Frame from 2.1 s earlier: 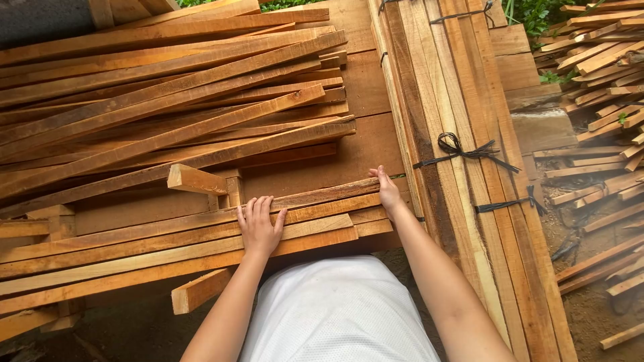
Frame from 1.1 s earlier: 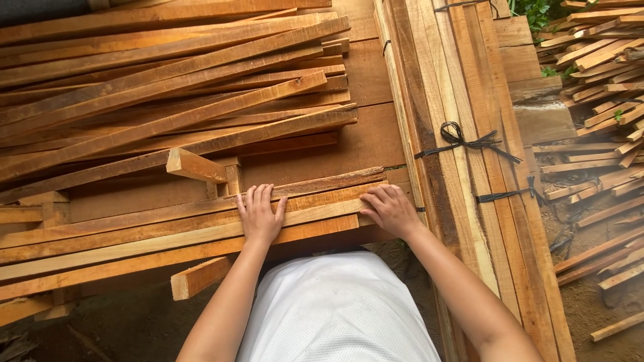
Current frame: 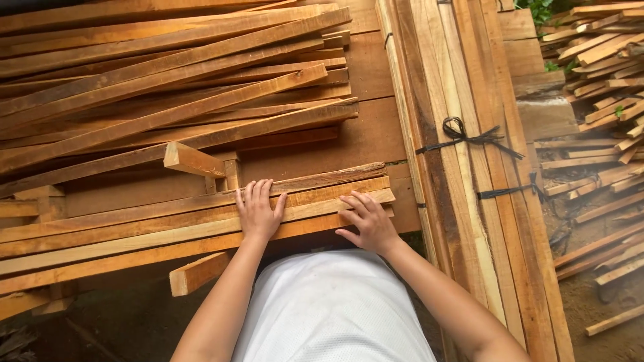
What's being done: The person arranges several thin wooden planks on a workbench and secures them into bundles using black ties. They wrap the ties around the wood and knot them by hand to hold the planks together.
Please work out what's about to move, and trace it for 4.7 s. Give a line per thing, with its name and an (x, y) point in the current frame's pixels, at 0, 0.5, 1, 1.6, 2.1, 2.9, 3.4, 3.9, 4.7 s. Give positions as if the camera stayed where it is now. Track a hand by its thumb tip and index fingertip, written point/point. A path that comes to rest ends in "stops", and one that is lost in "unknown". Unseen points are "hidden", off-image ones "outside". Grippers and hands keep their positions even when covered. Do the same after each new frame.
stack of thin wooden planks: (181, 231) (183, 234) (181, 233) (179, 234) (181, 232) (183, 234) (184, 231) (183, 232) (167, 228)
right hand: (336, 231)/(338, 211) (338, 226)/(339, 210) (370, 220)/(374, 204) (376, 212)/(394, 194) (381, 216)/(392, 197) (390, 215)/(397, 198) (403, 163)/(391, 171) (406, 147)/(392, 148) (289, 176)/(289, 165)

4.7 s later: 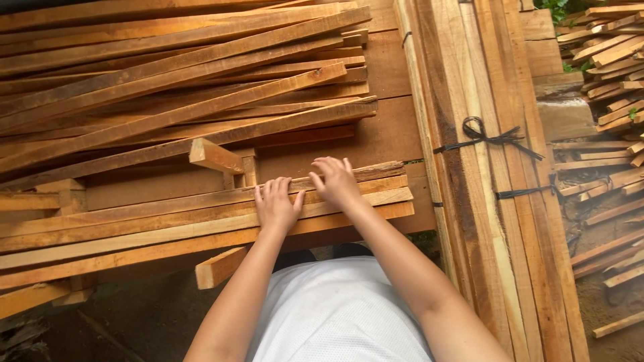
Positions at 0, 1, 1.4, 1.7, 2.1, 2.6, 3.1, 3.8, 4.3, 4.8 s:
stack of thin wooden planks: (191, 223) (146, 226) (141, 225) (128, 231) (138, 228) (134, 228) (124, 234) (124, 232) (127, 228) (125, 219)
left hand: (301, 193)/(290, 181) (218, 197)/(210, 191) (216, 199)/(208, 191) (201, 207)/(202, 195) (138, 203)/(139, 203) (136, 203)/(140, 207) (131, 228)/(124, 208) (140, 219)/(134, 207) (139, 215)/(133, 205) (142, 189)/(142, 196)
right hand: (312, 176)/(312, 165) (297, 182)/(301, 177) (272, 184)/(275, 177) (175, 205)/(199, 191) (143, 203)/(171, 201) (123, 211)/(168, 204) (143, 219)/(148, 209) (149, 224)/(171, 240) (159, 217)/(169, 236) (157, 207)/(170, 215)

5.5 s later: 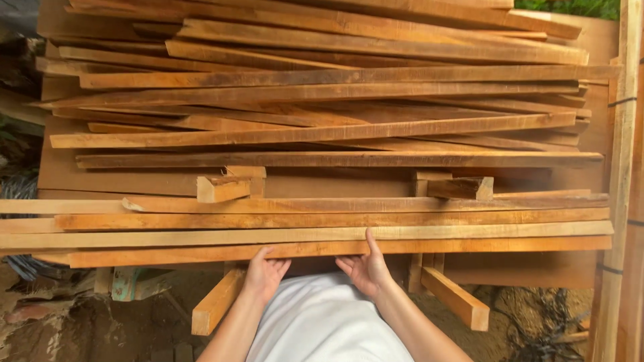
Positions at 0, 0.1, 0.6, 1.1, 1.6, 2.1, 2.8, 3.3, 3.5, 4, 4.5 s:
stack of thin wooden planks: (322, 227) (319, 236) (322, 223) (313, 223) (315, 222) (316, 224) (318, 214) (317, 219) (318, 214) (310, 217) (313, 215)
left hand: (270, 249)/(281, 249) (266, 259)/(277, 257) (259, 229)/(271, 242) (251, 232)/(267, 236) (258, 233)/(273, 230) (261, 229)/(281, 228) (245, 227)/(257, 227) (247, 225)/(259, 231) (248, 214)/(267, 224) (240, 220)/(261, 229) (246, 229)/(264, 223)
right hand: (371, 231)/(349, 243) (373, 238)/(353, 255) (337, 214)/(336, 204) (269, 206)/(279, 198) (284, 211)/(295, 190) (307, 220)/(327, 196) (402, 221)/(386, 220) (417, 235)/(400, 233) (413, 237)/(395, 234) (332, 247)/(333, 241) (282, 211)/(301, 195)

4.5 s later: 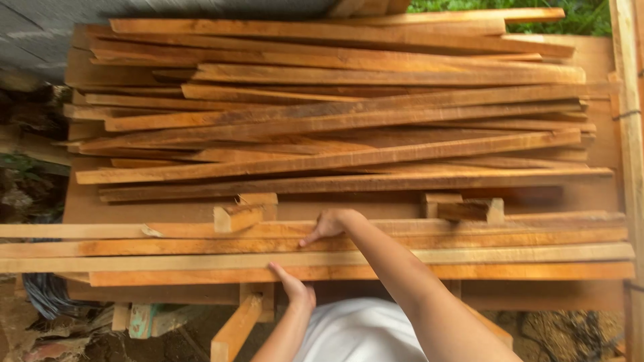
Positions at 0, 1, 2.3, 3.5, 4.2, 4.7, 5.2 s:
stack of thin wooden planks: (332, 251) (334, 247) (358, 242) (333, 250) (323, 250) (319, 255) (325, 251)
left hand: (267, 267)/(283, 259) (269, 264)/(286, 271) (436, 237)/(417, 215) (277, 251)/(279, 263) (255, 255)/(275, 256) (253, 255)/(272, 262) (258, 258)/(270, 263)
right hand: (302, 249)/(320, 231) (372, 280)/(363, 281) (448, 251)/(439, 264) (387, 256)/(362, 281) (287, 249)/(310, 228) (301, 239)/(307, 224) (368, 218)/(375, 219)

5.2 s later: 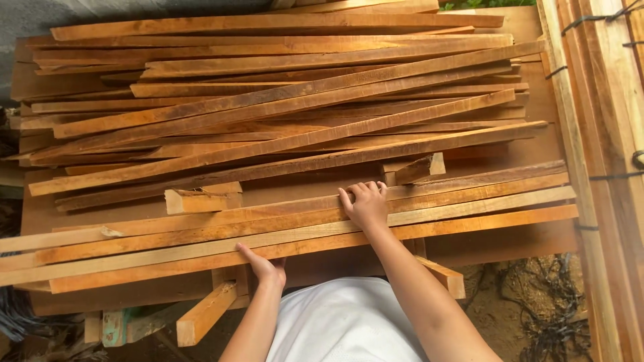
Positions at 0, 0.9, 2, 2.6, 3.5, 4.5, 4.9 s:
stack of thin wooden planks: (302, 227) (311, 218) (292, 218) (313, 217) (303, 230) (304, 224) (285, 247)
left hand: (234, 239)/(250, 247) (297, 227)/(303, 224) (277, 231)/(286, 225) (321, 254)/(309, 254) (325, 255)/(327, 205) (333, 250)/(330, 200) (265, 248)/(262, 228)
right hand: (341, 191)/(348, 192) (309, 211)/(316, 190) (289, 211)/(296, 196) (314, 238)/(311, 202) (334, 255)/(333, 200) (342, 250)/(337, 197) (277, 268)/(273, 250)

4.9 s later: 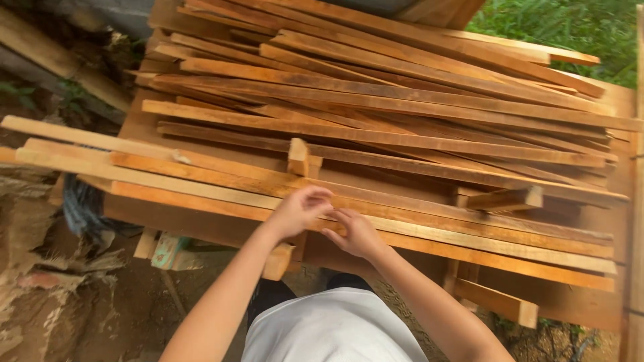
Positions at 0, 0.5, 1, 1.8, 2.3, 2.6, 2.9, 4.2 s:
stack of thin wooden planks: (347, 215) (332, 199) (320, 190) (312, 190) (319, 190) (304, 193) (281, 180) (242, 174)
left hand: (330, 209)/(330, 191) (253, 204)/(271, 175) (250, 205)/(265, 177) (218, 153)/(243, 185) (225, 165)/(246, 190) (236, 187)/(239, 205) (215, 208)/(216, 207) (100, 190)/(101, 188)
right hand: (326, 234)/(326, 217) (289, 219)/(279, 177) (260, 202)/(270, 166) (228, 162)/(260, 165) (232, 165)/(250, 153) (237, 164)/(251, 151) (204, 165)/(209, 151) (95, 190)/(90, 185)

